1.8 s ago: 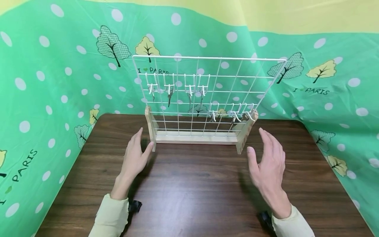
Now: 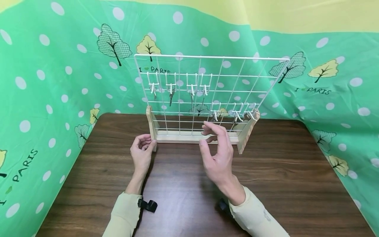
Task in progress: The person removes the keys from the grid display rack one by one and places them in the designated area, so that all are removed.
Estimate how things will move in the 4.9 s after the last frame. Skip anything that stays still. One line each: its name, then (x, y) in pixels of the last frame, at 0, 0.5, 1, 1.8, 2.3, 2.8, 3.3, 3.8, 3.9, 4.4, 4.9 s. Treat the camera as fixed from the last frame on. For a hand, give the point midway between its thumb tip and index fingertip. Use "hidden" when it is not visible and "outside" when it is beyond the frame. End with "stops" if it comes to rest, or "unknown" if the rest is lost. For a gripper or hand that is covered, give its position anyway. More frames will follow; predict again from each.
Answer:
silver key with ring: (155, 93) (155, 93) (155, 93) (155, 93) (155, 93) (155, 93) (153, 96) (152, 97) (152, 98) (151, 99) (151, 105)
right hand: (209, 131) (189, 123) (175, 112) (166, 103) (162, 100) (160, 94) stops

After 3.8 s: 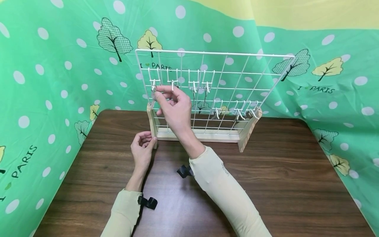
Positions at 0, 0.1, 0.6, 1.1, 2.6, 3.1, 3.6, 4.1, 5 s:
silver key with ring: (153, 94) (153, 94) (152, 96) (152, 101) (160, 120) (162, 132) (167, 136) (168, 143) (164, 157)
right hand: (160, 91) (160, 91) (158, 92) (160, 93) (167, 113) (170, 124) (174, 130) (175, 136) (170, 150)

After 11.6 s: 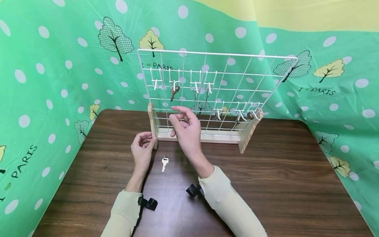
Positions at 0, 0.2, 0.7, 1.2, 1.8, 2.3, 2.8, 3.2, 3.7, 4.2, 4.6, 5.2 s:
silver key with ring: (175, 93) (175, 93) (175, 93) (174, 93) (173, 96) (171, 102) (171, 101) (170, 102) (171, 112) (171, 124) (172, 131) (176, 139)
right hand: (176, 112) (176, 109) (176, 103) (175, 99) (174, 100) (174, 101) (174, 99) (173, 101) (174, 110) (176, 123) (177, 131) (181, 140)

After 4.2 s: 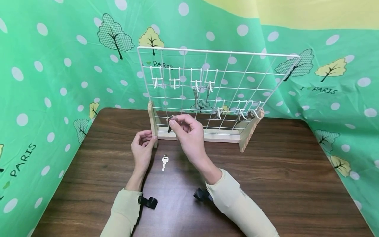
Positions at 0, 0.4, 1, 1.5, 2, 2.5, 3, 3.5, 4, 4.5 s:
silver key with ring: (171, 123) (172, 130) (176, 138) (178, 145) (179, 146) (178, 147) (176, 150) (176, 153) (176, 158) (175, 159)
right hand: (176, 122) (177, 130) (181, 139) (182, 145) (184, 145) (183, 147) (182, 148) (182, 151) (182, 154) (182, 156)

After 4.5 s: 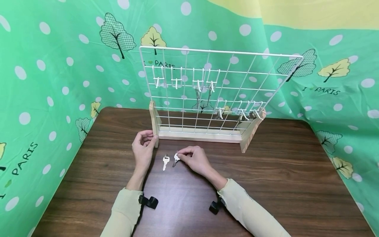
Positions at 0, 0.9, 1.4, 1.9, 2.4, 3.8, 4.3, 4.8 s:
right hand: (183, 156) (183, 157) (183, 156) (183, 157) (181, 157) (181, 163) stops

